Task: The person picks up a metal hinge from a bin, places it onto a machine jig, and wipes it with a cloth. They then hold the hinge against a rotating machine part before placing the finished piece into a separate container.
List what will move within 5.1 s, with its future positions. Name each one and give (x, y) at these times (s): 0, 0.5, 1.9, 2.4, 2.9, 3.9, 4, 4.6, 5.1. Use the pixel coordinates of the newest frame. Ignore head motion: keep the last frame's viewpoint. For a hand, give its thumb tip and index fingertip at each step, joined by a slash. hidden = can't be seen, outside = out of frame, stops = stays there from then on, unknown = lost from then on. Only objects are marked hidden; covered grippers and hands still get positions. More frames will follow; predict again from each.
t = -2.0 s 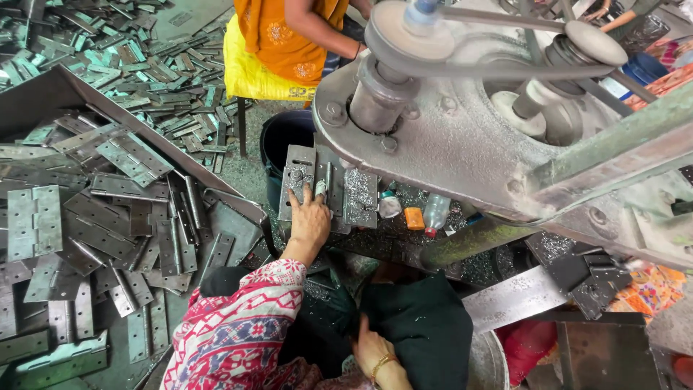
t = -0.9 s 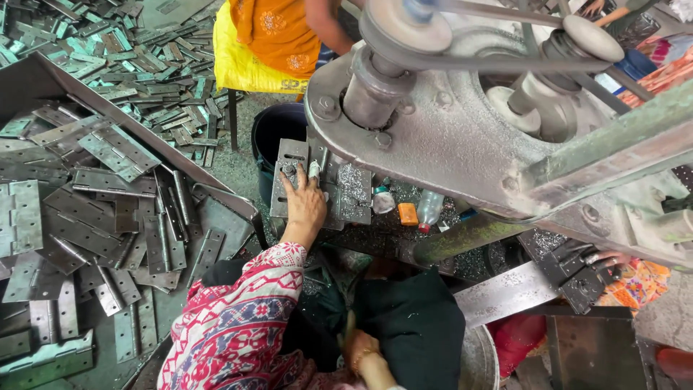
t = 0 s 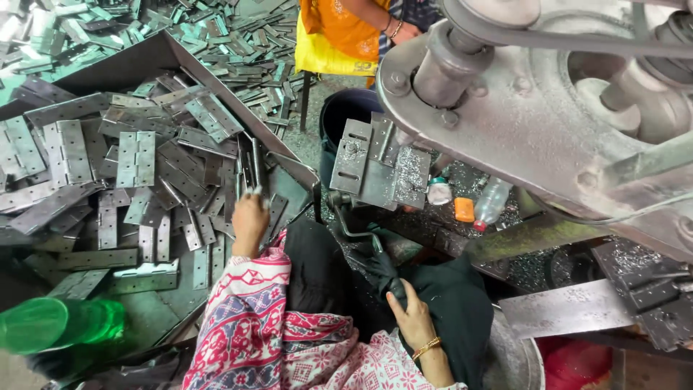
steel butt hinge: (272, 218) (273, 211) (391, 192) (386, 185) (387, 179) (385, 166) (386, 165) (389, 161) (391, 155)
cloth-wrapped machine lever: (386, 271) (388, 273) (398, 285) (394, 279) (388, 286) (385, 293) (389, 291) (384, 291) (390, 287)
left hand: (266, 201)/(258, 194) (277, 223)/(271, 197) (369, 211)/(379, 187) (372, 208)/(370, 198) (374, 209)/(370, 197) (375, 193)/(370, 185) (373, 194)/(371, 189) (383, 185)/(375, 180) (383, 177)/(378, 165)
right hand: (390, 294)/(401, 279) (389, 295)/(399, 282) (394, 303)/(408, 288) (392, 300)/(409, 285) (384, 313)/(405, 296) (380, 313)/(398, 307) (383, 316)/(402, 315) (378, 318)/(399, 305) (389, 315)/(407, 313)

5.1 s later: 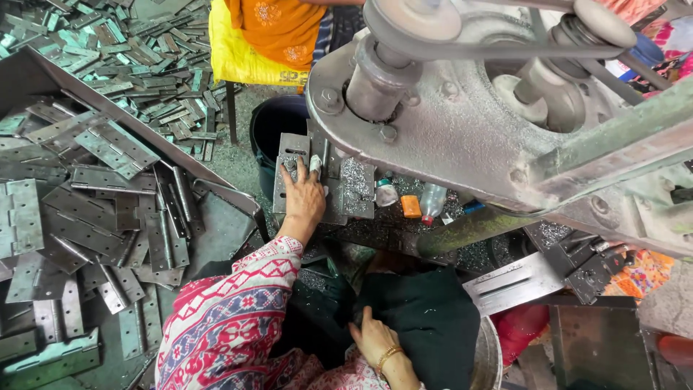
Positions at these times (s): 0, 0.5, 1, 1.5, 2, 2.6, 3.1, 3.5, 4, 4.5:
steel butt hinge: (326, 164) (327, 161) (326, 190) (328, 197) (351, 222) (326, 206) (325, 194) (327, 191) (323, 186) (322, 173)
left hand: (321, 187)/(314, 175) (322, 181)/(314, 175) (325, 227)/(318, 224) (308, 220)/(314, 205) (327, 211)/(328, 201) (322, 240)/(315, 215) (312, 223)/(315, 200) (316, 218)/(317, 196) (313, 212)/(309, 205) (315, 198)/(310, 189)
right hand: (351, 323)/(367, 317) (344, 323)/(361, 310) (352, 318)/(369, 314) (351, 321)/(367, 315) (363, 250)/(370, 235) (334, 249)/(332, 228) (346, 327)/(356, 291) (342, 327)/(350, 293) (350, 324)/(359, 293) (341, 323)/(350, 286)

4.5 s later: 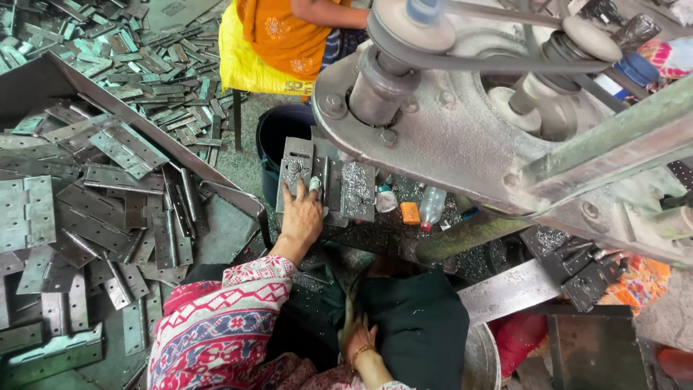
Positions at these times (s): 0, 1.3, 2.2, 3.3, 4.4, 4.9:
steel butt hinge: (327, 182) (327, 168) (326, 165) (322, 158) (324, 164) (324, 164)
steel butt hinge: (172, 239) (172, 239) (172, 239) (172, 239) (160, 238) (232, 204)
left hand: (320, 206)/(315, 198) (324, 195)/(317, 182) (322, 189)/(316, 186) (312, 200)/(310, 184) (156, 258)/(137, 248) (211, 217)/(187, 185)
right hand: (342, 332)/(351, 294) (343, 334)/(352, 296) (346, 332)/(356, 296) (341, 326)/(351, 303) (344, 310)/(353, 286) (344, 313)/(352, 288)

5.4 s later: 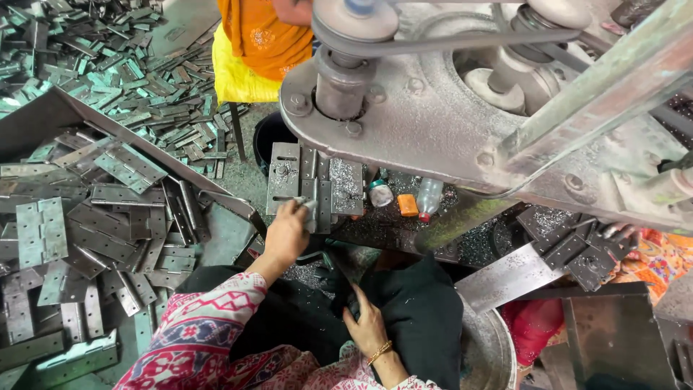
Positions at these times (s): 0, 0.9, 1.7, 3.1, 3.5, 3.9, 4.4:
steel butt hinge: (316, 204) (320, 193) (316, 180) (318, 161) (322, 166) (314, 171) (316, 202)
left hand: (311, 224)/(307, 206) (309, 216)/(306, 211) (316, 206)/(307, 200) (312, 186)/(307, 179) (316, 187)/(310, 179) (312, 200)/(307, 200) (305, 238)/(309, 224)
right hand: (345, 308)/(352, 281) (347, 325)/(359, 297) (345, 321)/(357, 295) (348, 319)/(359, 293) (346, 324)/(360, 302) (348, 312)/(358, 292) (348, 313)/(359, 293)

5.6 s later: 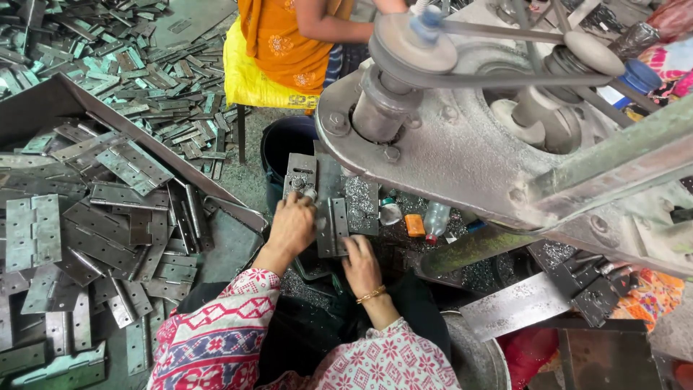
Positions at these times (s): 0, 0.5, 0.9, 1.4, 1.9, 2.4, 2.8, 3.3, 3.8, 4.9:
steel butt hinge: (331, 226) (329, 209) (328, 206) (328, 204) (324, 192) (323, 191) (330, 181) stops
left hand: (312, 224)/(314, 207) (318, 237)/(316, 230) (318, 235)/(315, 227) (321, 229)/(316, 224) (321, 219)/(316, 214) (322, 217)/(317, 212) (329, 202)/(322, 198) (324, 217)/(320, 204) stops
right hand: (346, 259)/(343, 240) (350, 289)/(351, 270) (339, 306)/(348, 293) (335, 308)/(347, 293) (336, 314)/(349, 292) (342, 308)/(353, 282) (337, 306)/(357, 279) (338, 305)/(354, 281) (343, 309)/(354, 287) (326, 325)/(348, 292)

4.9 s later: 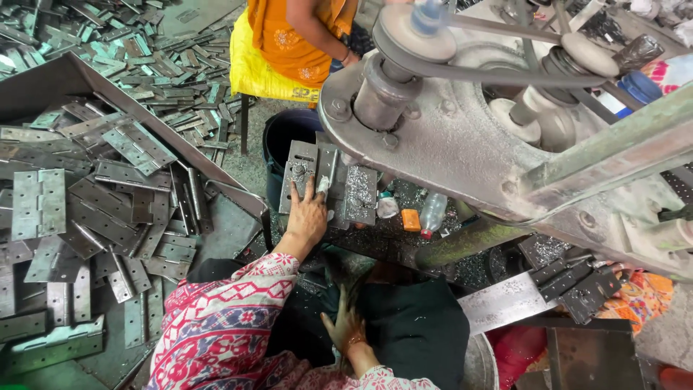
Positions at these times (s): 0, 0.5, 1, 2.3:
cloth-wrapped machine lever: (335, 297) (342, 290) (337, 292) (373, 298)
left hand: (327, 210)/(322, 197) (327, 197)/(321, 189) (325, 195)/(323, 181) (396, 286)/(403, 257)
right hand: (322, 316)/(346, 285) (334, 308)/(354, 278) (324, 315)/(348, 285) (397, 280)/(382, 271)

